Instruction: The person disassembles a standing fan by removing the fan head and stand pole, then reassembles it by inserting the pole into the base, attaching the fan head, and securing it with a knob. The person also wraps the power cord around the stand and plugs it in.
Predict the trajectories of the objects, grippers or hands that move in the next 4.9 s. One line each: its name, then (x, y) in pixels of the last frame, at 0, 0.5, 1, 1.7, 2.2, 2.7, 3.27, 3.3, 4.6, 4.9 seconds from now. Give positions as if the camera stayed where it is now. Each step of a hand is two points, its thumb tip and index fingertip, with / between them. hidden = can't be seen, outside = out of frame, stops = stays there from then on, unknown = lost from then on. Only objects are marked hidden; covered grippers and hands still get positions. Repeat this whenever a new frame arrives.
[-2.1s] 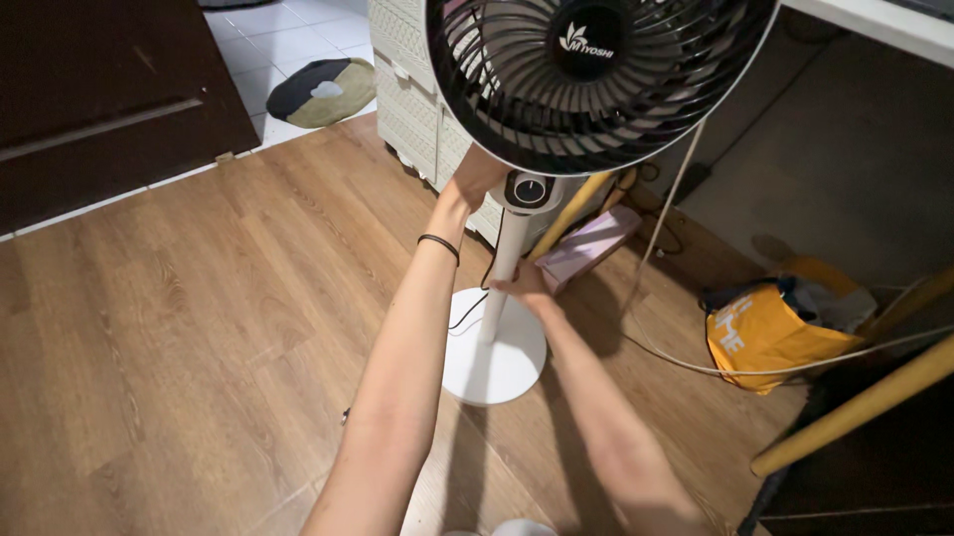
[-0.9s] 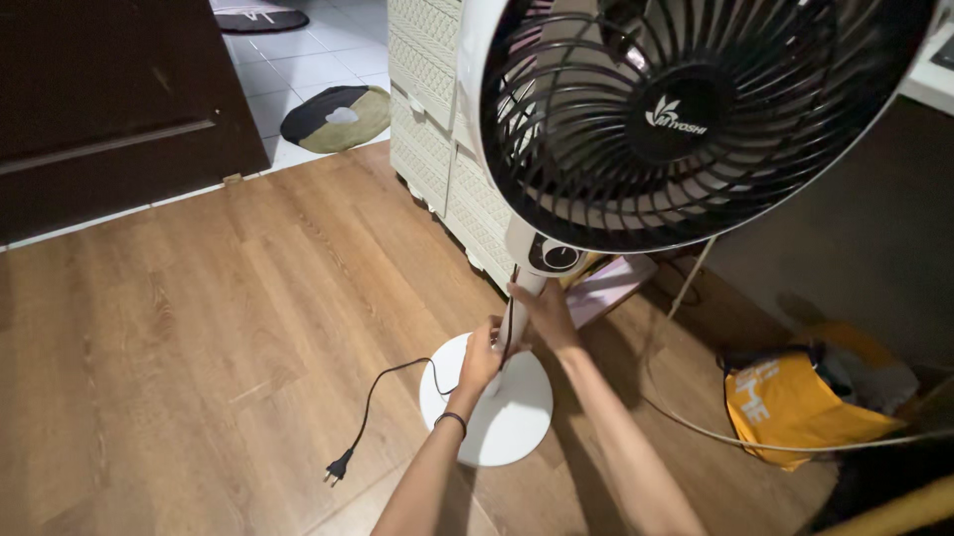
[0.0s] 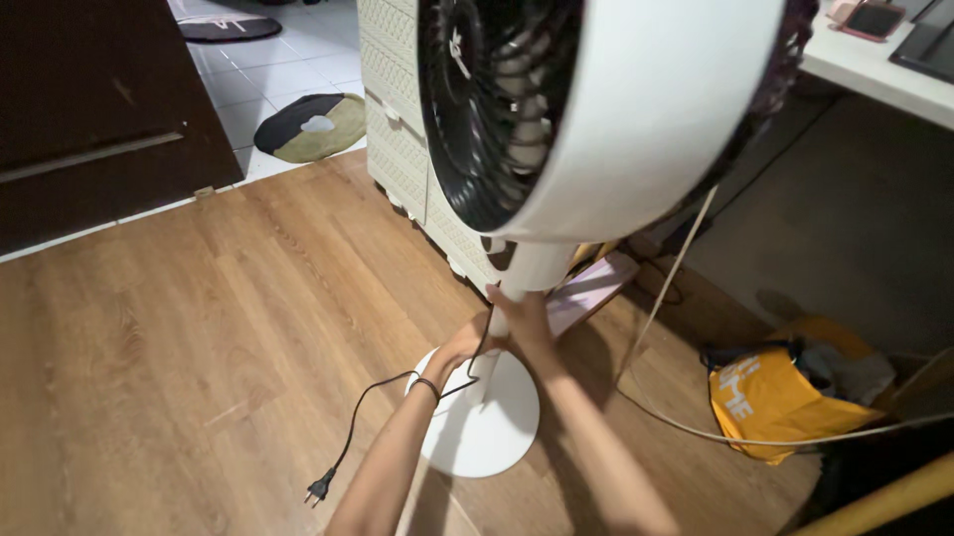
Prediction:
white standing fan with black grille: (537, 246) (537, 234) (536, 232) (538, 231) (532, 231) (530, 228) (536, 223) (536, 224) (544, 218) (545, 224)
left hand: (507, 343)/(509, 321) (505, 335)/(496, 282) (454, 337)/(461, 317) (514, 328)/(513, 309) (513, 339)/(509, 307) (512, 343)/(509, 324) (514, 342)/(516, 321) (514, 341)/(516, 318) (487, 354)/(482, 329) (482, 275)/(492, 283)
right hand: (490, 289)/(500, 275) (487, 293)/(493, 287) (487, 288)/(493, 282) (484, 283)/(508, 270) (485, 311)/(494, 286) (484, 309)/(490, 291) (491, 290)/(498, 290) stops

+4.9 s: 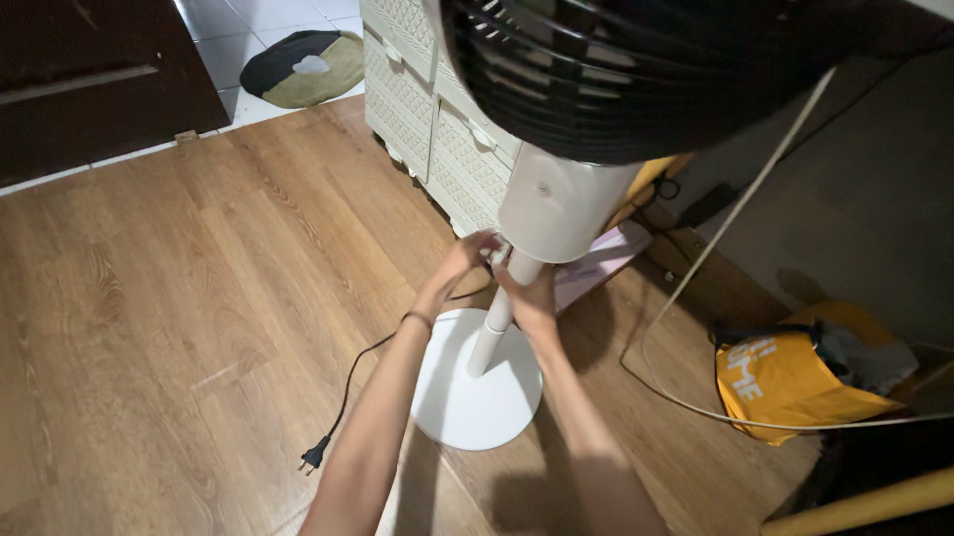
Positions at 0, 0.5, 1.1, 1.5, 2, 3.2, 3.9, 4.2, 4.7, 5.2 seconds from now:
white standing fan with black grille: (563, 194) (552, 184) stops
black power cord with plug: (385, 339) (401, 340) (401, 340) (401, 340) (401, 340) (409, 330) (456, 340) (505, 409) (496, 384) (496, 384)
left hand: (487, 244)/(497, 253) (542, 289)/(493, 222) (550, 256)/(527, 220) (537, 268)/(535, 245) (544, 262)/(536, 251) (545, 259)/(537, 244) (516, 298)/(527, 240) (519, 294)/(526, 242) (541, 264)/(526, 243) (532, 274)/(529, 246)
right hand: (496, 268)/(509, 251) (507, 270)/(523, 250) (499, 292)/(508, 262) (489, 297)/(516, 277) (497, 304)/(509, 271) (496, 334)/(506, 307) (514, 333)/(521, 336) (518, 413)/(514, 434) (555, 285)/(575, 238) (518, 266)/(528, 247)

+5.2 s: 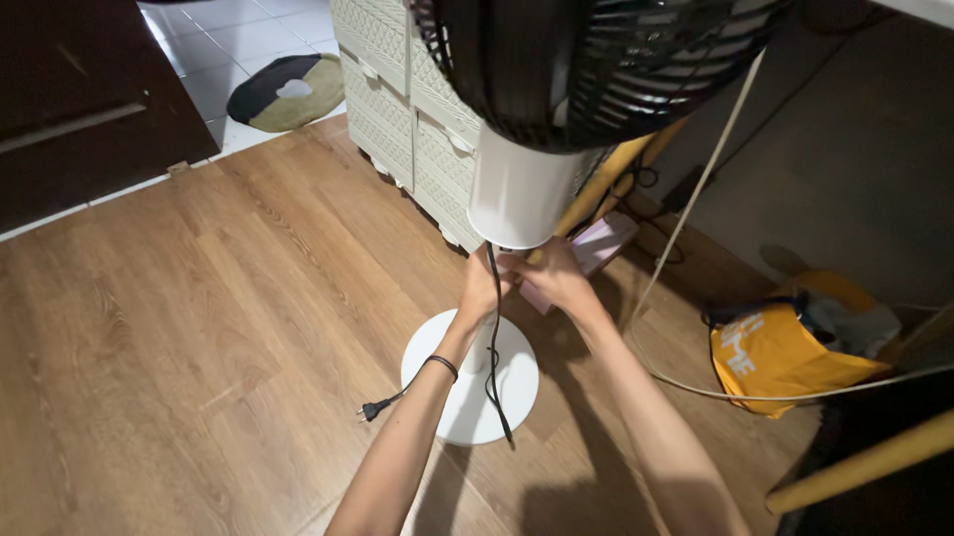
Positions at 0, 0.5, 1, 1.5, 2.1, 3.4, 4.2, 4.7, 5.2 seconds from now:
white standing fan with black grille: (526, 182) (523, 177) (520, 171) (540, 167) (532, 161) (548, 163) (525, 176) (554, 153) (528, 195)
black power cord with plug: (493, 384) (493, 384) (493, 384) (493, 384) (493, 384) (493, 384) (493, 384) (442, 371) (482, 371)
left hand: (515, 268)/(511, 243) (507, 315)/(494, 298) (496, 310)/(488, 299) (501, 313)/(487, 301) (504, 318)/(491, 303) (511, 310)/(491, 282) (494, 313)/(489, 295) (463, 375)/(432, 351) (505, 266)/(480, 234)
right hand: (500, 261)/(509, 244) (471, 262)/(481, 257) (475, 249)/(489, 234) (493, 261)/(497, 275) (488, 261)/(490, 257) (506, 247)/(498, 229) (488, 251)/(496, 229) (488, 232)/(501, 217) (478, 239)/(484, 234)

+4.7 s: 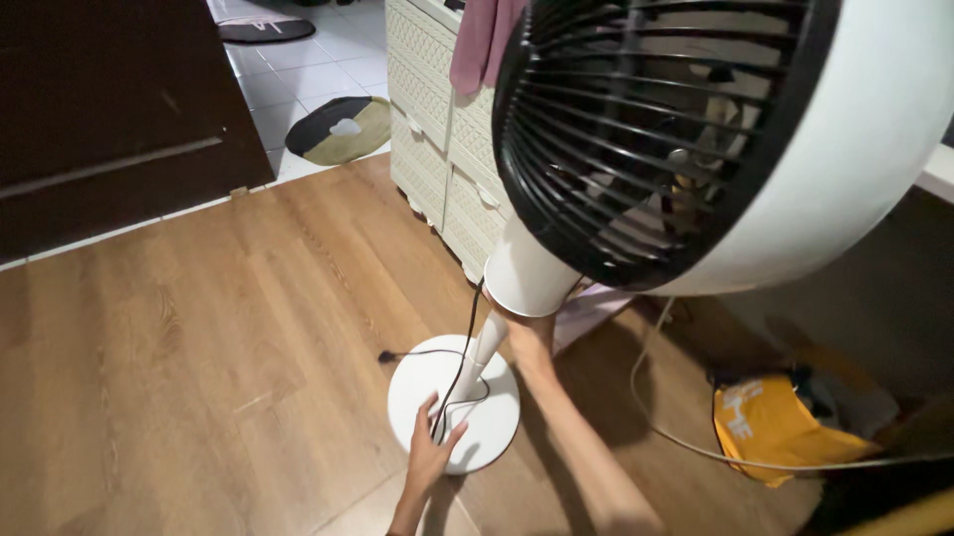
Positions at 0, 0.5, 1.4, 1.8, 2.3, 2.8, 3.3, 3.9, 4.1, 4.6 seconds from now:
white standing fan with black grille: (540, 261) (519, 287) (527, 275) (532, 274) (532, 278) (532, 278) (532, 278) (532, 274) (531, 281) (533, 272)
black power cord with plug: (444, 414) (481, 419) (481, 419) (481, 419) (440, 400) (409, 440) (393, 411) (487, 504) (496, 497) (499, 505)
left hand: (462, 421)/(437, 395) (507, 328)/(488, 296) (505, 311)/(504, 292) (498, 347)/(489, 310) (455, 365)/(445, 389) (428, 375)/(410, 385) (400, 323)/(393, 337) (512, 326)/(494, 307) (511, 328)/(495, 314) (510, 325)/(494, 316)
right hand: (492, 300)/(506, 287) (483, 305)/(490, 300) (487, 290)/(496, 286) (480, 308)/(499, 284) (505, 384)/(514, 355) (469, 451)/(466, 437) (501, 411)/(504, 412) (532, 455)/(549, 482) (536, 458)/(550, 484) (533, 455)/(542, 476)

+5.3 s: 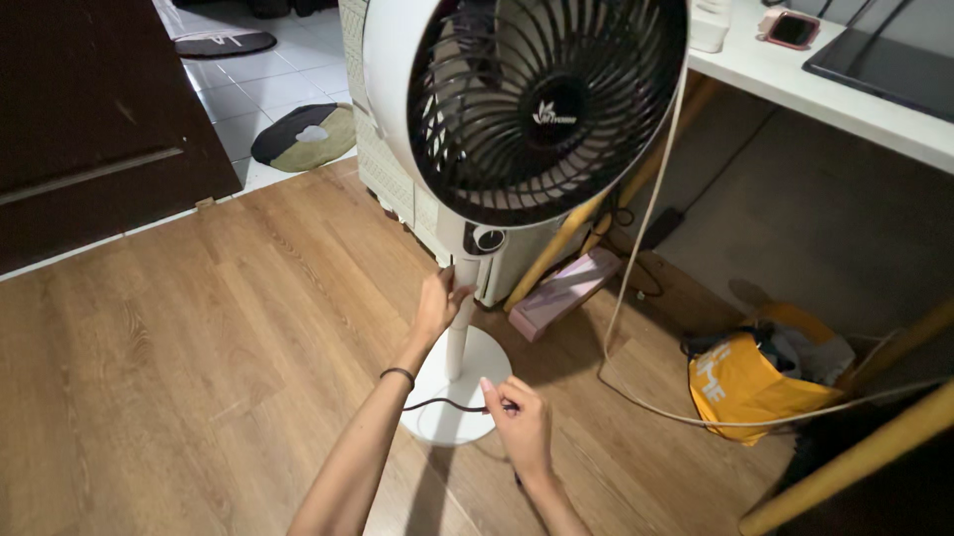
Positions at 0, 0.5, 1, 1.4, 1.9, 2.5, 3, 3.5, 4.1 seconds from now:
white standing fan with black grille: (486, 226) (486, 230) (475, 235) (485, 239) (481, 237) (475, 243) (478, 232) (478, 234) (473, 288)
black power cord with plug: (437, 400) (438, 383) (429, 347) (448, 332) (448, 332) (448, 332) (448, 332) (448, 332) (444, 388)
left hand: (473, 287)/(456, 283) (474, 284)/(461, 276) (477, 272)/(467, 272) (484, 273)/(479, 270) (484, 256)/(467, 248) (482, 264)/(473, 256) (480, 272)/(477, 272) (483, 276)/(480, 268) (464, 325)/(453, 305)
right hand: (485, 386)/(496, 407) (482, 390)/(490, 405) (454, 369)/(474, 343) (447, 322)/(466, 298) (448, 314)/(450, 312) (449, 317)/(447, 314) (442, 323)/(451, 302) (435, 332)/(459, 293) (450, 412)/(455, 412)

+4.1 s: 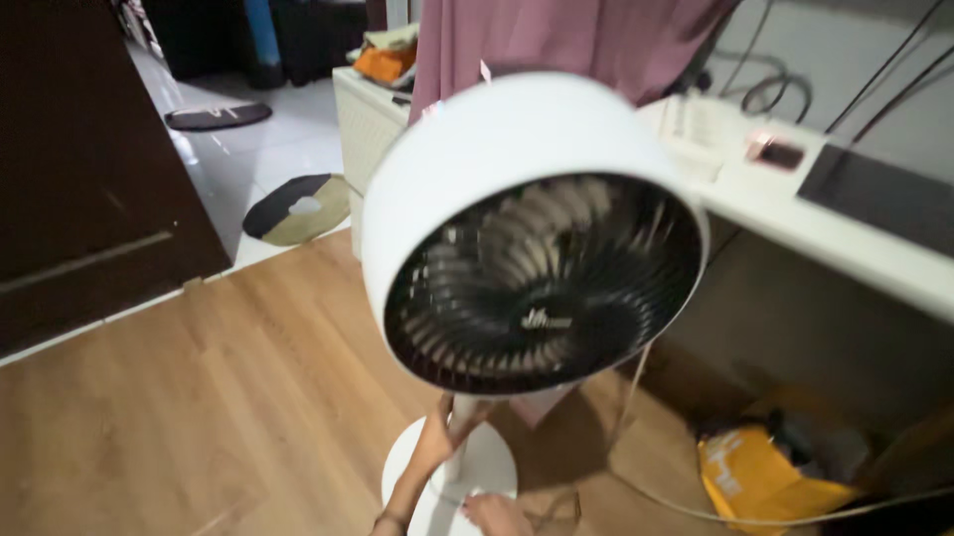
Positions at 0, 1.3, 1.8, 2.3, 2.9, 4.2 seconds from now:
white standing fan with black grille: (484, 372) (500, 330) stops
black power cord with plug: (455, 503) hidden hidden (188, 374) (384, 381) outside
left hand: (475, 414)/(463, 390) (366, 467)/(375, 505) outside (343, 31)/(342, 61) (406, 176)/(421, 164) (413, 396)/(410, 364)
right hand: (458, 508)/(464, 507) (420, 501)/(444, 482) (436, 439)/(483, 388) outside (773, 30)/(778, 44) (753, 34)/(762, 49)

